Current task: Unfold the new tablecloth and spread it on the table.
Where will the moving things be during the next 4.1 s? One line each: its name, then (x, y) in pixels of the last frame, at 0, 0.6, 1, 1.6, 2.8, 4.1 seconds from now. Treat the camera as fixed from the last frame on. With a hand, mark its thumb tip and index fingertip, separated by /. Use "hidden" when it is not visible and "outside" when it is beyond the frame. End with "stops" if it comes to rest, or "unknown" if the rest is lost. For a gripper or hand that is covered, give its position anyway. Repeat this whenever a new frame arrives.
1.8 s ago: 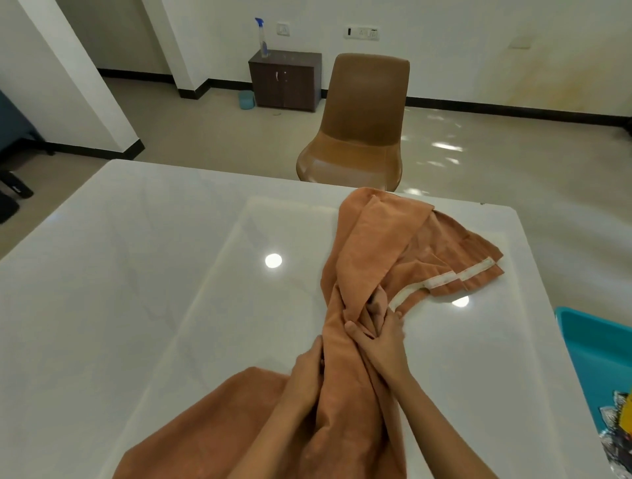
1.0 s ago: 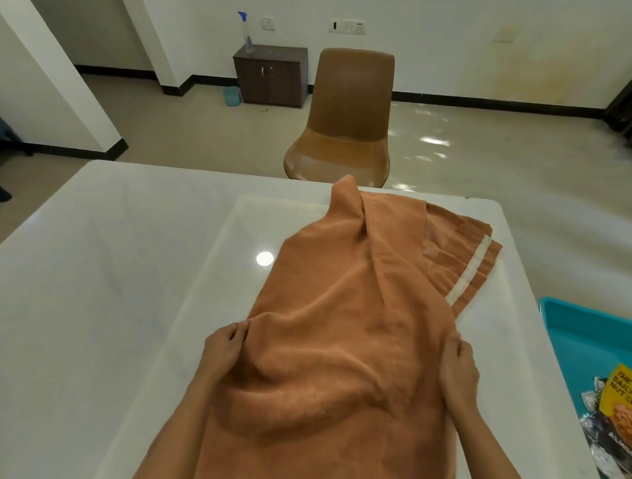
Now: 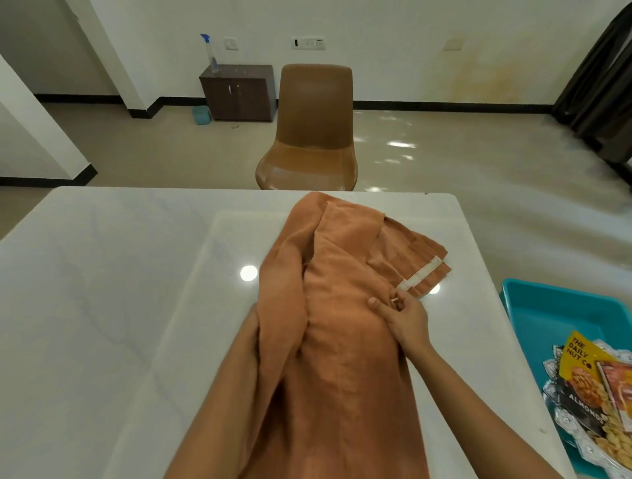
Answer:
orange tablecloth: (341, 331) (313, 369) (314, 360) (325, 367) (344, 309) (357, 403)
left hand: (283, 263)/(275, 265) (244, 322)/(201, 296) (249, 322)/(238, 321) (282, 309)/(273, 305) (302, 303)/(278, 280) outside
right hand: (366, 295)/(380, 301) (399, 311)/(416, 281) (353, 317)/(363, 311) (339, 306)/(332, 286) (384, 296)/(399, 272) (406, 439)/(402, 406)

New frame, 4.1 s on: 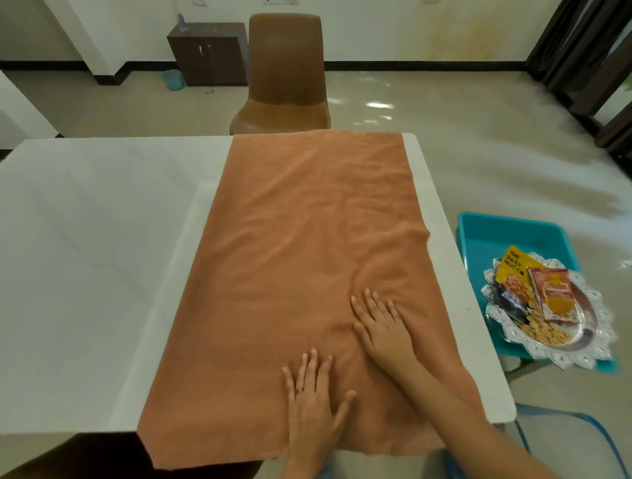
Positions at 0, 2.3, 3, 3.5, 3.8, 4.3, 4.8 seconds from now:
orange tablecloth: (316, 296) (325, 279) (309, 265) (300, 270) (303, 280) (323, 272) (329, 276)
left hand: (353, 392)/(331, 366) (153, 376)/(146, 371) (96, 337)/(102, 337) (32, 382)/(38, 374) (61, 427)/(70, 397) (207, 301)/(183, 282) (176, 311)/(144, 295)

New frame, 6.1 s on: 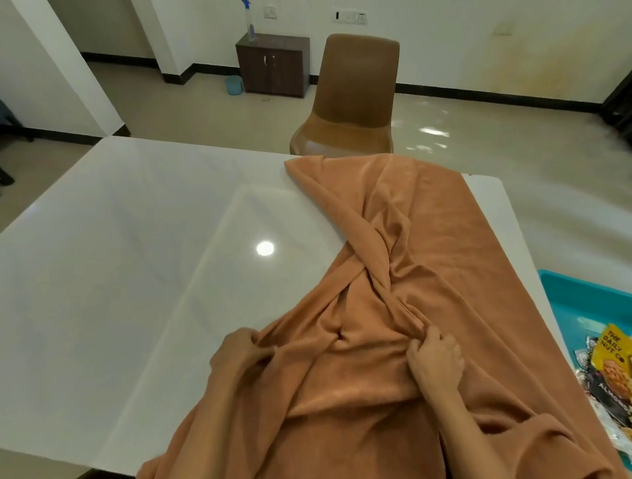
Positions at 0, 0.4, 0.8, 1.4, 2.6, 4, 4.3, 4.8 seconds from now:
orange tablecloth: (405, 321) (409, 298) (397, 283) (385, 272) (343, 274) (332, 337) (328, 330) (346, 314)
left hand: (277, 341)/(262, 351) (332, 268)/(330, 268) (300, 257)/(303, 263) (312, 233)/(307, 217) (234, 241)/(208, 229) (238, 369)/(217, 345) (379, 405)/(356, 357) (367, 355)/(339, 338)
right hand: (422, 334)/(432, 330) (359, 252)/(380, 243) (423, 245)/(418, 253) (351, 219)/(361, 208) (430, 229)/(442, 214) (451, 398)/(462, 367) (452, 421)/(483, 389) (503, 381)/(512, 357)

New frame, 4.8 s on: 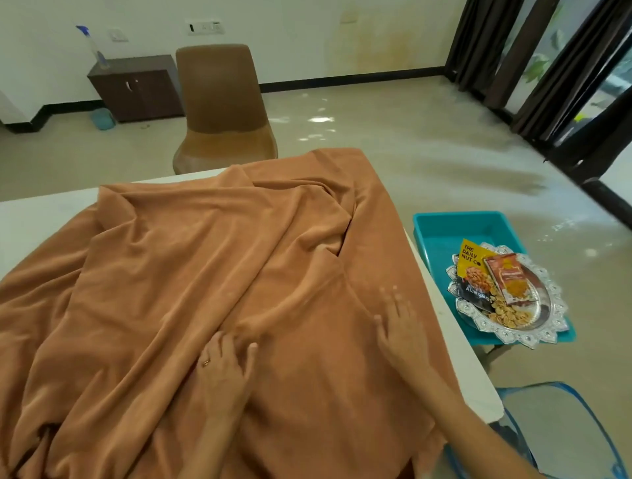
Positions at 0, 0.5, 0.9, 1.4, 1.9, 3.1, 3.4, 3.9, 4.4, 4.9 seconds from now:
orange tablecloth: (232, 311) (246, 294) (250, 303) (231, 327) (248, 329) (131, 375) (113, 382) (110, 364) (78, 376) outside
left hand: (259, 340)/(238, 335) (267, 310)/(241, 301) (287, 343)/(264, 306) (285, 383)/(260, 352) (208, 405)/(175, 378) outside outside outside outside outside
right hand: (377, 316)/(384, 293) (421, 287)/(434, 268) (413, 338)/(419, 301) (418, 366)/(430, 329) (282, 397)/(292, 353) outside outside/(46, 434) outside/(51, 428) outside/(61, 428) outside

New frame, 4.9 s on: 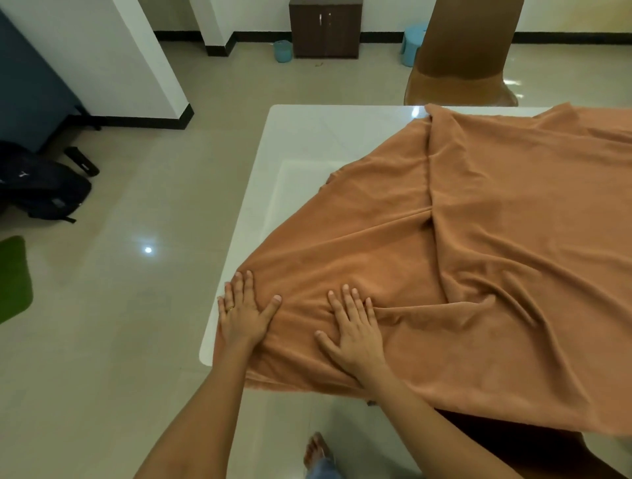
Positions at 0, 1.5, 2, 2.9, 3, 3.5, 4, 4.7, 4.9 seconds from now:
orange tablecloth: (454, 262) (458, 258) (434, 263) (412, 250) (414, 249) (415, 235) (404, 220) (355, 191) (366, 185)
left hand: (279, 296)/(244, 271) (234, 272)/(230, 268) (135, 283)/(123, 271) (284, 261)/(266, 233) (284, 260)/(266, 233) (284, 223)/(271, 225) (297, 207)/(293, 181) (270, 145)/(272, 140) (288, 150)/(300, 136)
right hand: (320, 331)/(336, 292) (354, 318)/(374, 287) (349, 328)/(373, 293) (353, 281)/(386, 254) (352, 280)/(386, 253) (329, 261)/(364, 246) (308, 205)/(332, 194) (274, 186)/(303, 173) (271, 189)/(297, 170)

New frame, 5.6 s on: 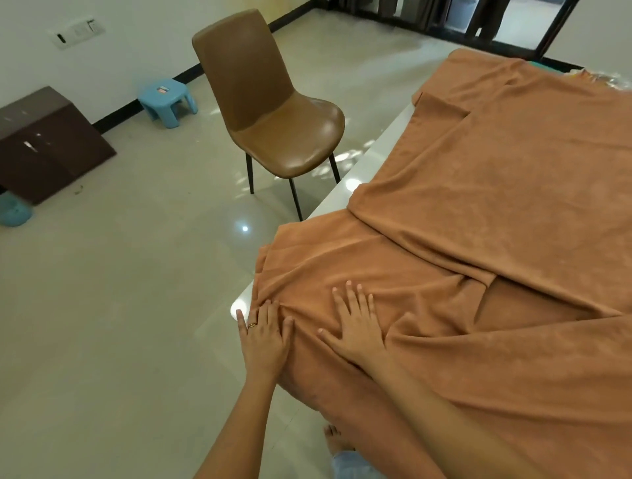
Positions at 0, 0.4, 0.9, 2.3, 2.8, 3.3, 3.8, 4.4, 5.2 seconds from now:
orange tablecloth: (474, 267) (459, 273) (425, 270) (419, 207) (425, 207) (458, 186) (478, 161) (492, 131) (518, 100)
left hand: (289, 317)/(276, 311) (287, 284)/(280, 261) (228, 288)/(228, 297) (319, 217)/(332, 212) (356, 180)/(379, 178) (386, 158)/(393, 159) (400, 132)/(403, 140) (428, 98)/(438, 98) (466, 60)/(468, 61)
right hand: (320, 328)/(337, 290) (291, 344)/(299, 317) (266, 313)/(291, 275) (330, 215)/(360, 217) (334, 206)/(345, 216) (374, 182)/(399, 196) (407, 142)/(435, 154) (434, 103)/(456, 116) (448, 82)/(471, 86)

